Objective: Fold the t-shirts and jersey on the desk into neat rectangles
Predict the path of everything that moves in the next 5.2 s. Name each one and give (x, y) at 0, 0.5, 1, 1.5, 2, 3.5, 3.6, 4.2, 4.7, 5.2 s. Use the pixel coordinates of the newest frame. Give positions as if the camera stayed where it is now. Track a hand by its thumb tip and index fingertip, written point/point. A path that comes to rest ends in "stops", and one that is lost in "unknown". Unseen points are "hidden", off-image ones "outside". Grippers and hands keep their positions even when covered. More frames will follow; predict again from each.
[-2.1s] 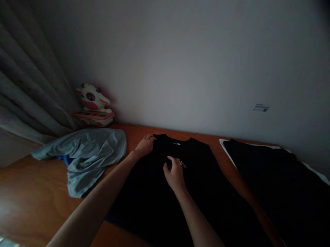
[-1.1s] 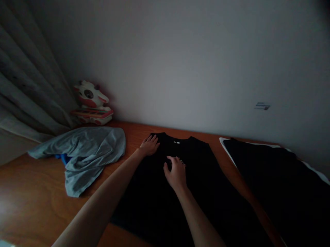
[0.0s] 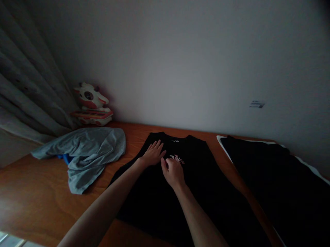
left hand: (164, 152)/(162, 144) (164, 151)/(158, 142) (170, 156)/(161, 143) (170, 155)/(160, 143) (167, 151)/(161, 144) (152, 141)/(143, 144) (149, 139)/(141, 144) (130, 148)/(135, 154) (131, 152)/(137, 152) (128, 148)/(139, 150)
right hand: (163, 159)/(163, 166) (178, 149)/(172, 159) (187, 159)/(190, 152) (185, 157)/(189, 151) (197, 150)/(196, 152) (216, 155)/(226, 164) (216, 154)/(225, 163) (218, 153)/(217, 156) (228, 155)/(216, 159) (230, 165)/(217, 163)

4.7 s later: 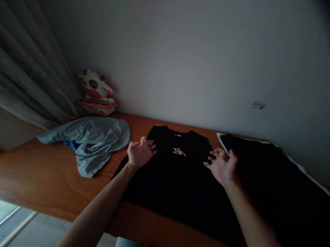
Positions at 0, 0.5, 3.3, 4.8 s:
right hand: (229, 150)/(217, 153) (231, 158)/(218, 156) (251, 187)/(241, 184) (257, 208)/(245, 196)

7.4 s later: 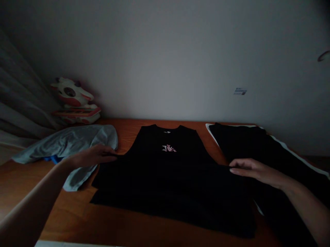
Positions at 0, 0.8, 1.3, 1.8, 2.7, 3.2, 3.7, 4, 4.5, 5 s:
black t-shirt with pink chest print: (169, 176) (167, 152) (167, 155) (167, 183) (166, 180) (165, 177) (165, 177) (165, 177) (177, 178) (282, 178)
left hand: (117, 143)/(116, 149) (116, 166)/(107, 172) unknown
right hand: (230, 170)/(228, 173) (223, 170)/(226, 176) (238, 173)/(243, 184) (221, 160)/(222, 160) (213, 140)/(215, 138) (190, 144)/(190, 142) (191, 149)/(195, 142) (196, 148)/(201, 147) (215, 167)/(213, 163) outside

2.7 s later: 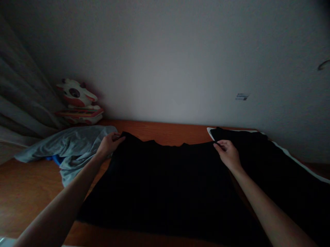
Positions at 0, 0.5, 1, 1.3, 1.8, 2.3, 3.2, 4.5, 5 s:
black t-shirt with pink chest print: (167, 184) (167, 181) (167, 181) (167, 181) (178, 182) (285, 185) (223, 153) stops
left hand: (125, 138)/(122, 137) (149, 144)/(150, 140) (141, 146)/(139, 141) (139, 147)/(134, 146) (148, 144)/(147, 144) (215, 108)/(211, 106) (174, 166)/(174, 163) (150, 162)/(154, 158) (149, 161)/(152, 157)
right hand: (214, 144)/(217, 143) (191, 148)/(191, 146) (193, 152)/(197, 146) (197, 152)/(202, 151) (216, 172)/(215, 167) outside (215, 175)/(213, 171) (182, 162)/(181, 161) (186, 164)/(185, 163)

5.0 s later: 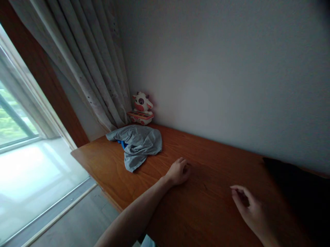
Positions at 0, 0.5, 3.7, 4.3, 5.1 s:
grey t-shirt: (138, 143) (140, 140) (221, 178) (219, 184) (214, 184)
left hand: (189, 170)/(192, 167) (155, 152)/(150, 143) (188, 155)/(185, 150) (199, 195)/(207, 172) (185, 148)/(191, 155)
right hand: (233, 192)/(232, 190) (232, 191)/(230, 191) (257, 192)/(281, 182) (238, 201)/(230, 190) (270, 187)/(262, 191)

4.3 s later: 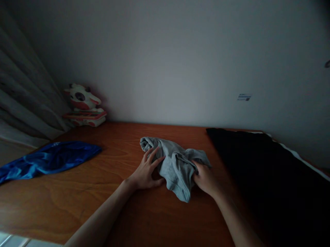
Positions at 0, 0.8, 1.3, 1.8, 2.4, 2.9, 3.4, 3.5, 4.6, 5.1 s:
grey t-shirt: (176, 163) (170, 166) (170, 167) (174, 170) (172, 182) (171, 182) (172, 180) (170, 172) (170, 172) (166, 166)
left hand: (161, 181)/(165, 157) (138, 142)/(148, 146) (143, 153)/(149, 145) (145, 154)/(143, 149) (142, 151)/(143, 151) (146, 165)/(150, 153) (137, 148)/(143, 143) (130, 136)/(133, 127) (150, 167)/(148, 156) (141, 157)/(140, 150)
right hand: (189, 171)/(183, 165) (205, 152)/(203, 157) (194, 159)/(194, 156) (213, 156)/(219, 151) (183, 215)/(178, 212) (179, 154)/(180, 149) (187, 141)/(189, 141) (198, 135)/(199, 134) (197, 169)/(200, 159) (202, 150)/(203, 147)

